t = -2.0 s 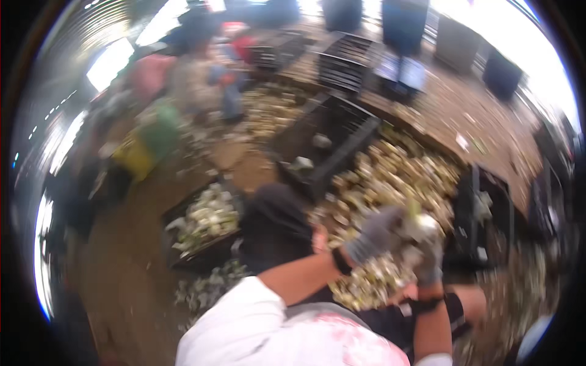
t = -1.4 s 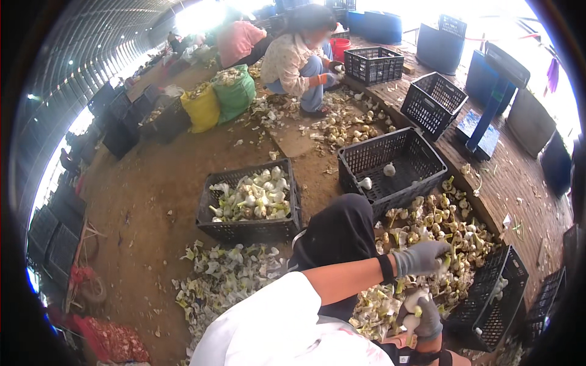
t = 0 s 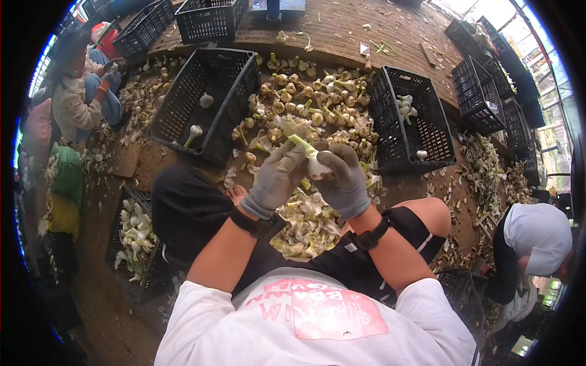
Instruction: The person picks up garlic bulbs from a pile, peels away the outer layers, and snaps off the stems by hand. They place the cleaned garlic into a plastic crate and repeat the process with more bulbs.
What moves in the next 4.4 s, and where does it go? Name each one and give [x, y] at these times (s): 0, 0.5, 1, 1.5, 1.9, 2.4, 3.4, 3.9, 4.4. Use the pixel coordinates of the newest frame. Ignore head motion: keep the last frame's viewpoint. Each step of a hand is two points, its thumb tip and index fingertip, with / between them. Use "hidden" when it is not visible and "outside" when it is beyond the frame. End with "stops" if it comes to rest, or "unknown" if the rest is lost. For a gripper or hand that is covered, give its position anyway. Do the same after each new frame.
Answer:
garlic bulb with stem: [317, 165] [320, 162] [296, 225] [326, 164] [304, 143] [316, 169] [325, 164] [319, 158] [175, 90]
left hand: [292, 144]/[300, 128] [292, 155]/[295, 141] [298, 165]/[305, 159] [312, 176]/[321, 153] [280, 143]/[287, 134] [289, 149]/[311, 152] [300, 169]/[316, 161] [299, 169]/[309, 165] [166, 93]/[169, 99]
right hand: [311, 172]/[316, 152] [318, 166]/[315, 149] [290, 215]/[285, 229] [335, 147]/[319, 165] [358, 141]/[340, 149] [362, 138]/[343, 136] [348, 141]/[347, 127] [361, 132]/[346, 141] [307, 220]/[302, 201]

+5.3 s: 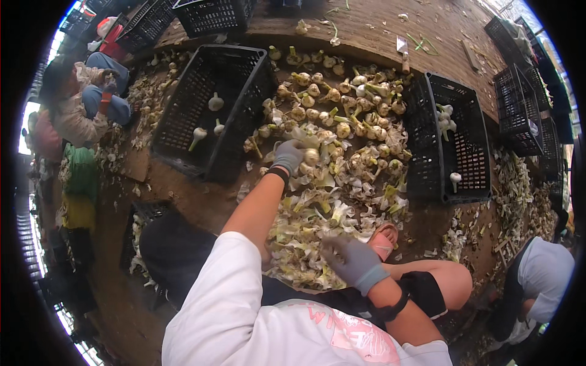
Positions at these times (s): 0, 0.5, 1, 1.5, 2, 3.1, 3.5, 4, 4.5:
garlic bulb with stem: [219, 129] [219, 129] [219, 129] [219, 129] [236, 69] [451, 154] stops
garlic bulb with stem: [309, 156] [361, 220] [348, 223] [348, 222] [339, 229] [374, 203] [376, 194] [353, 216] [357, 218]
left hand: [298, 151]/[297, 143] [302, 146]/[311, 134] [214, 121]/[220, 107] [233, 117]/[238, 109] [234, 82]/[234, 80] [365, 208]/[375, 186] [344, 188]/[352, 172] [332, 196]/[342, 180] [334, 204]/[344, 176]
right hand: [319, 252]/[320, 239] [355, 209]/[354, 196] [334, 221]/[331, 219] [335, 223]/[334, 218] [321, 225]/[328, 220] [395, 192]/[388, 173] [361, 216]/[379, 178] [344, 220]/[364, 219] [349, 218]/[371, 221]

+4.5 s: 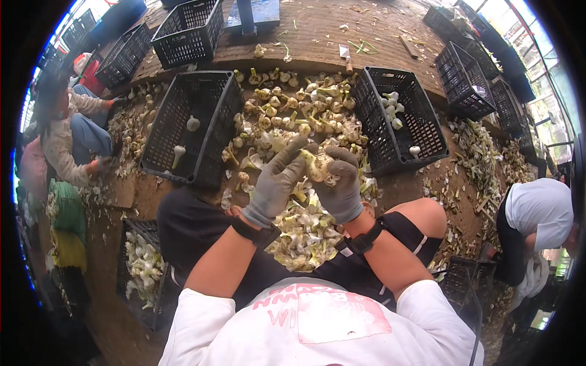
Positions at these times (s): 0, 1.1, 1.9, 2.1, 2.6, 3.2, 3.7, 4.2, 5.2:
garlic bulb with stem: [318, 167] [282, 170] [309, 137] [293, 132] [317, 163] [320, 192] [321, 177] [310, 180] [312, 180]
left hand: [296, 158]/[300, 140] [269, 162]/[272, 143] [329, 159]/[332, 152] [307, 147]/[310, 141] [294, 155]/[299, 140] [286, 159]/[291, 152] [304, 179]/[317, 162] [298, 171]/[298, 166] [294, 176]/[301, 162]
right hand: [313, 174]/[327, 163] [285, 176]/[298, 157] [302, 154]/[317, 134] [282, 157]/[305, 127] [312, 165]/[316, 153] [331, 164]/[299, 163] [326, 158]/[315, 152] [319, 166]/[304, 153] [316, 162]/[309, 155]

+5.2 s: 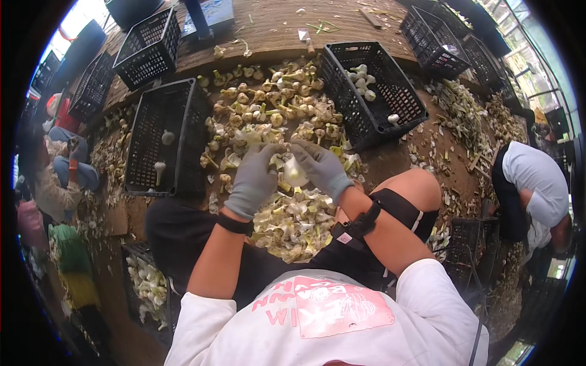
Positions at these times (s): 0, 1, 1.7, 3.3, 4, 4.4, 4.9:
garlic bulb with stem: [291, 167] [282, 142] [289, 143] [270, 151] [393, 74] hidden hidden
garlic bulb with stem: hidden hidden hidden hidden hidden [333, 128] [296, 159]
left hand: [273, 166]/[277, 151] [273, 153]/[269, 152] [267, 154]/[265, 133] [277, 169]/[268, 135] [297, 209]/[303, 173] [289, 210]/[292, 178] [272, 177]/[258, 145]
right hand: [291, 148]/[285, 142] [295, 154]/[300, 154] [305, 141]/[303, 145] [302, 175]/[302, 138] [347, 114]/[345, 115] [324, 142]/[326, 127] [288, 171]/[285, 148]

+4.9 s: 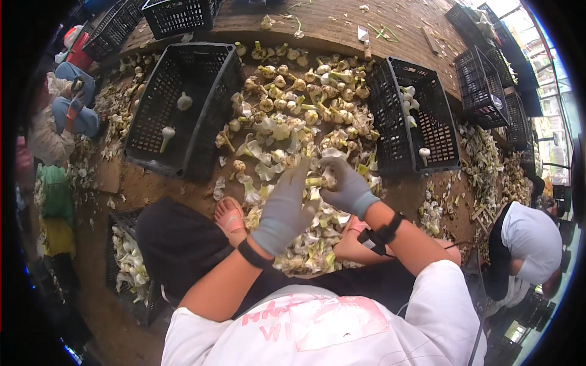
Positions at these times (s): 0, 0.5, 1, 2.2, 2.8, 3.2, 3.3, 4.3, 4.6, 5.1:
garlic bulb with stem: [330, 178] [348, 201] [343, 202] [349, 184] [344, 182] [345, 186] [345, 188] [342, 183] [329, 178] [342, 190]
left hand: [303, 197]/[299, 159] [307, 182]/[310, 164] [315, 182]/[322, 169] [327, 211]/[347, 195] [320, 192]/[325, 186] [318, 196]/[319, 183] [315, 191]/[315, 179] [309, 183]/[316, 172] [300, 178]/[307, 170] [314, 182]/[320, 178]
right hand: [317, 190]/[321, 163] [329, 212]/[340, 184] [323, 214]/[339, 206] [358, 175]/[352, 161] [349, 188]/[346, 188] [351, 187]/[351, 187] [356, 184]/[355, 184] [351, 192]/[353, 193] [381, 179]/[385, 175] [359, 185]/[359, 177]

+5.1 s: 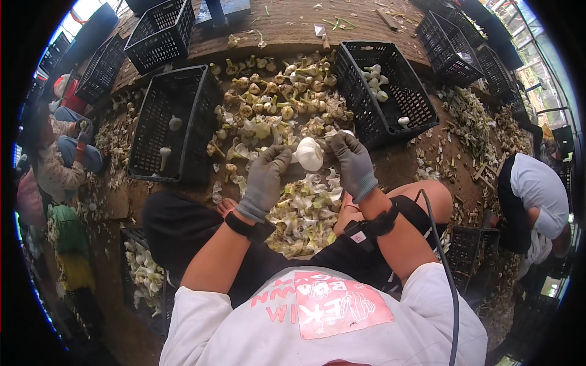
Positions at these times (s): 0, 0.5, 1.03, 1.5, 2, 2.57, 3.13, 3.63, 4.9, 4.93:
garlic bulb with stem: [309, 153] [396, 99] hidden hidden hidden hidden hidden hidden hidden hidden
garlic bulb with stem: hidden hidden hidden [325, 133] [305, 145] [314, 156] [313, 162] [324, 173] [307, 130] [305, 129]
left hand: [281, 149]/[288, 147] [308, 183]/[310, 157] [303, 203]/[311, 179] [298, 206]/[307, 184] [288, 173]/[286, 143] [285, 148]/[283, 133] [288, 150]/[289, 127] [292, 170]/[304, 158] [279, 139]/[280, 130] [276, 137]/[277, 128]
right hand: [322, 144]/[322, 138] [386, 99]/[384, 93] [320, 126]/[318, 123] [314, 147]/[312, 136] [303, 139]/[302, 135] [302, 170]/[304, 143] [302, 169]/[313, 150] [330, 140]/[305, 137] [325, 133]/[321, 119] [327, 133]/[321, 118]

